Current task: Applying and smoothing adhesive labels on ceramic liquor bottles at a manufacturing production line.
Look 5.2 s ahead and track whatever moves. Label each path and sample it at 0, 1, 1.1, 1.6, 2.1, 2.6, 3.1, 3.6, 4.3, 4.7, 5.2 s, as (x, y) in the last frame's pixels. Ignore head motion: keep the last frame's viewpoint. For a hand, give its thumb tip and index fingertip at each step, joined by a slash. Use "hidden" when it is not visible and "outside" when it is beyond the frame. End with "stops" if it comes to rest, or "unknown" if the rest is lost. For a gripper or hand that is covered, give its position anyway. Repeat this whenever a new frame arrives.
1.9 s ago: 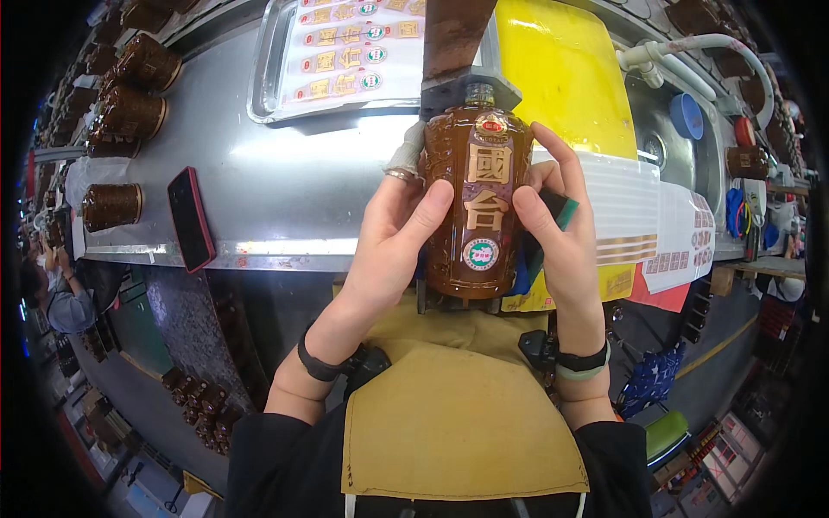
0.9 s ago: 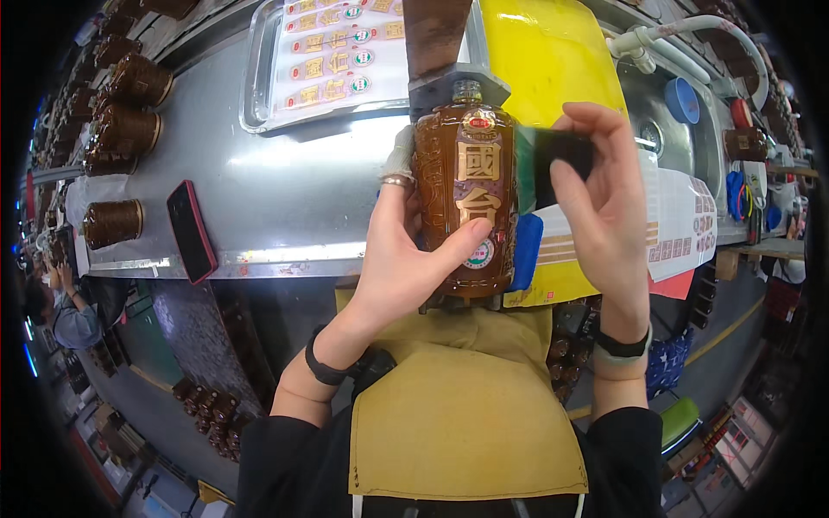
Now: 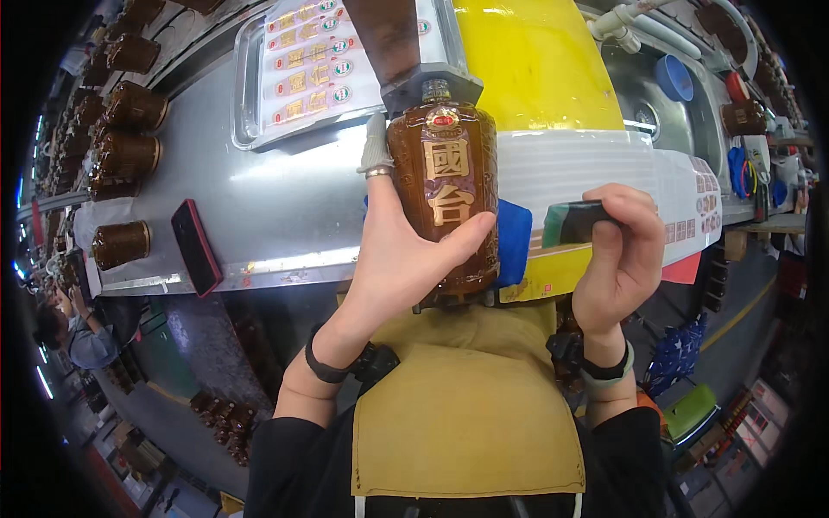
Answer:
green and black squeegee: (574, 223) (432, 136) (414, 128) (518, 107) (537, 124) (528, 107) (529, 113) (529, 107) (530, 106) (552, 123) (552, 120)
brown liquor bottle with gold label: (446, 197) (446, 188) (444, 197) (456, 187) (489, 189) (483, 180) (485, 190) stops
left hand: (483, 217)/(397, 130) (462, 255)/(387, 130) (438, 216)/(387, 124) (450, 122)/(429, 95) (467, 121)/(450, 95) (462, 106)/(438, 89) (456, 110)/(439, 92) (459, 100)/(435, 84) (457, 108)/(435, 82) (501, 190)/(473, 123) (487, 213)/(463, 134)
right hand: (592, 221)/(597, 201) (460, 218)/(438, 186) (458, 148)/(438, 114) (520, 72)/(508, 58) (496, 115)/(495, 108) (495, 99)/(498, 104) (493, 102)/(497, 111) (493, 97)/(495, 108) (498, 100)/(499, 107) (532, 107)/(506, 101) (534, 100)/(504, 100)

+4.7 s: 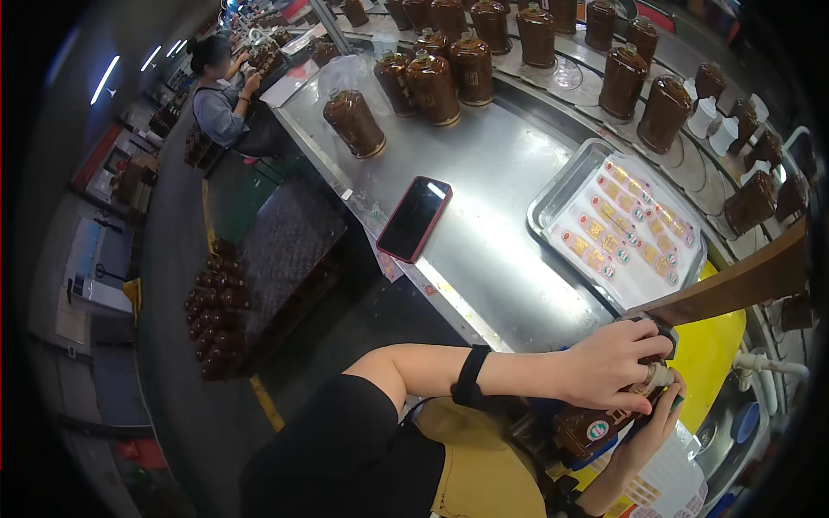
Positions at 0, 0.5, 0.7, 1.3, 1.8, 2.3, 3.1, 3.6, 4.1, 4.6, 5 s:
green and black squeegee: (675, 403) (677, 401) (662, 414) (642, 436) (640, 433) (632, 403) (642, 387) (649, 374) (659, 382) (667, 390) (673, 396)
brown liquor bottle with gold label: (611, 409) (613, 408) (613, 415) (636, 406) (622, 402) (613, 406) (613, 406) (613, 406) (620, 391) (628, 396) (614, 398)
left hand: (631, 417)/(656, 373) (612, 420)/(644, 372) (589, 436)/(634, 402) (586, 444)/(631, 382) (566, 469)/(605, 415) (557, 434)/(600, 378) (533, 321)/(588, 281) (553, 320)/(600, 318) (583, 334)/(606, 337) (601, 348)/(625, 321) (621, 359)/(632, 335)
right hand: (676, 387)/(668, 369) (681, 384)/(669, 368) (682, 393)/(669, 375) (661, 412)/(651, 396) (650, 414)/(638, 400) (639, 393)/(628, 382) (639, 347)/(650, 342) (634, 406)/(638, 399) (551, 450)/(561, 441) (590, 429)/(597, 415) (689, 390)/(695, 375)

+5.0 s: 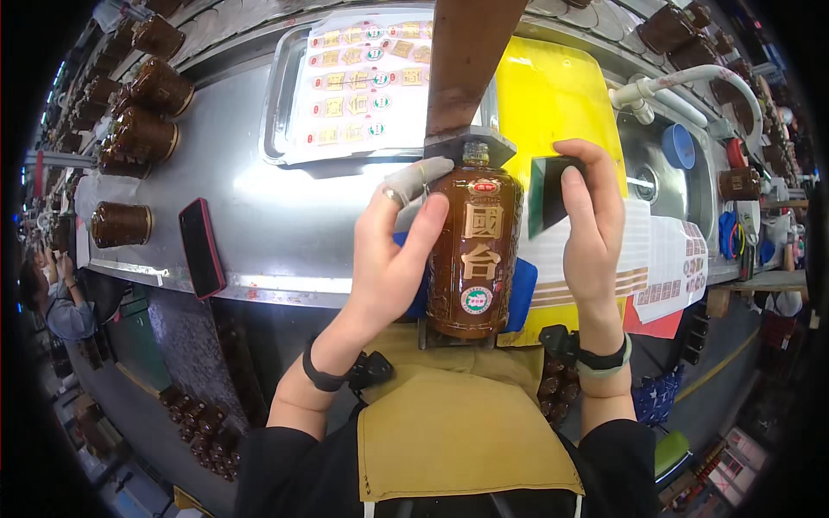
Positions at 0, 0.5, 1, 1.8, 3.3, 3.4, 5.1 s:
green and black squeegee: (549, 193) (535, 193) (535, 190) (526, 196) (529, 172) stops
left hand: (442, 206)/(438, 170) (477, 176)/(464, 165) (447, 198)/(454, 158) (455, 220)/(453, 160) (449, 186)/(455, 150) (450, 186)/(455, 150) (441, 186)/(448, 152)
right hand: (565, 173)/(559, 151) (493, 180)/(510, 173) (501, 200)/(502, 168) (542, 206)/(504, 172) (507, 193)/(505, 163) (507, 195)/(505, 165) (505, 185)/(508, 170)

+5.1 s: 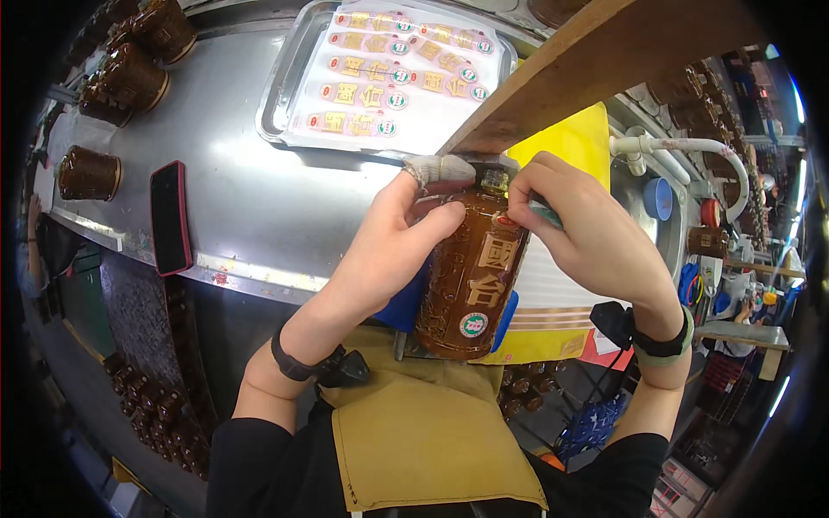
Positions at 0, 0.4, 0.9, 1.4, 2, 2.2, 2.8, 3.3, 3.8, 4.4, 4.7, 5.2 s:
green and black squeegee: (547, 214) (556, 210) (545, 218) (560, 235) (555, 243) (550, 245) (548, 251) (589, 237) (620, 226) (539, 259) (538, 251) (550, 238)
left hand: (457, 207)/(466, 173) (455, 209)/(465, 174) (455, 211)/(464, 173) (485, 244)/(490, 203) (481, 216)/(485, 184) (476, 214)/(471, 162) (481, 221)/(478, 166) (483, 240)/(489, 208) (485, 245)/(464, 143) (482, 245)/(476, 163) (486, 238)/(481, 174) (470, 197)/(483, 168)
right hand: (518, 219)/(522, 204) (528, 210)/(537, 198) (527, 223)/(528, 206) (538, 222)/(540, 215) (514, 225)/(520, 214) (510, 227)/(518, 218) (505, 226)/(514, 215) (632, 197)/(629, 187) (586, 212)/(585, 187) (499, 242)/(501, 231) (498, 237)/(503, 221) (515, 211)/(507, 202)

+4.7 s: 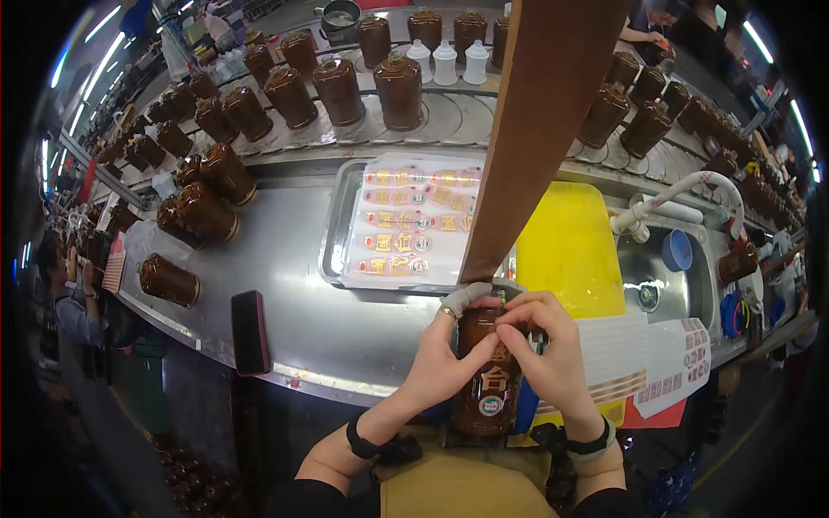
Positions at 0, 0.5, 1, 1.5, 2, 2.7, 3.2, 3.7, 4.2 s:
green and black squeegee: (536, 339) (550, 327) (549, 338) (544, 338) (543, 338) (547, 338) (544, 346) (548, 342) (543, 352)
left hand: (496, 338)/(485, 291) (479, 310)/(487, 286) (482, 314)/(483, 289) (476, 309)/(485, 289) (486, 319)/(482, 288) (490, 315)/(481, 285) (503, 316)/(483, 292) (495, 307)/(481, 289) (506, 410)/(509, 347)
right hand: (502, 335)/(505, 322) (516, 313)/(511, 307) (509, 325)/(514, 316) (502, 323)/(510, 317) (510, 321)/(513, 313) (511, 319)/(512, 315) (528, 311)/(515, 310) (511, 331)/(513, 314) (544, 313)/(517, 313)

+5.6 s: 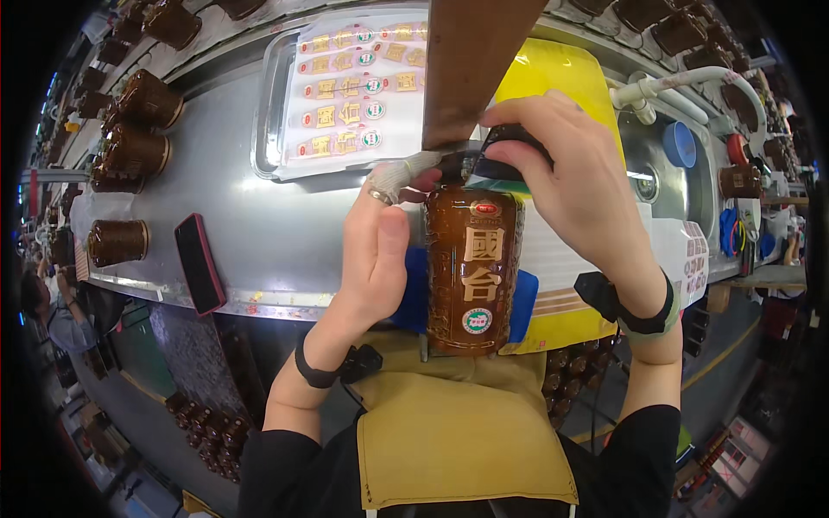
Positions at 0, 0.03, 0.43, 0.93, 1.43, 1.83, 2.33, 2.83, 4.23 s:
green and black squeegee: (503, 158) (509, 150) (493, 213) (593, 192) (580, 187) (506, 191) (497, 157) (460, 186) (577, 171)
left hand: (388, 208)/(424, 160) (385, 210)/(422, 160) (386, 251)/(418, 178) (513, 328)/(497, 236) (497, 303)/(501, 217) (432, 198)/(450, 182) (368, 206)/(414, 163) (331, 218)/(394, 165) (501, 261)/(478, 192)
right hand: (505, 145)/(502, 125) (507, 146)/(503, 123) (499, 214)/(496, 191) (602, 182)/(610, 158) (594, 180)/(609, 136) (523, 169)/(508, 142) (505, 157)/(493, 131) (474, 180)/(475, 156) (593, 162)/(597, 135)

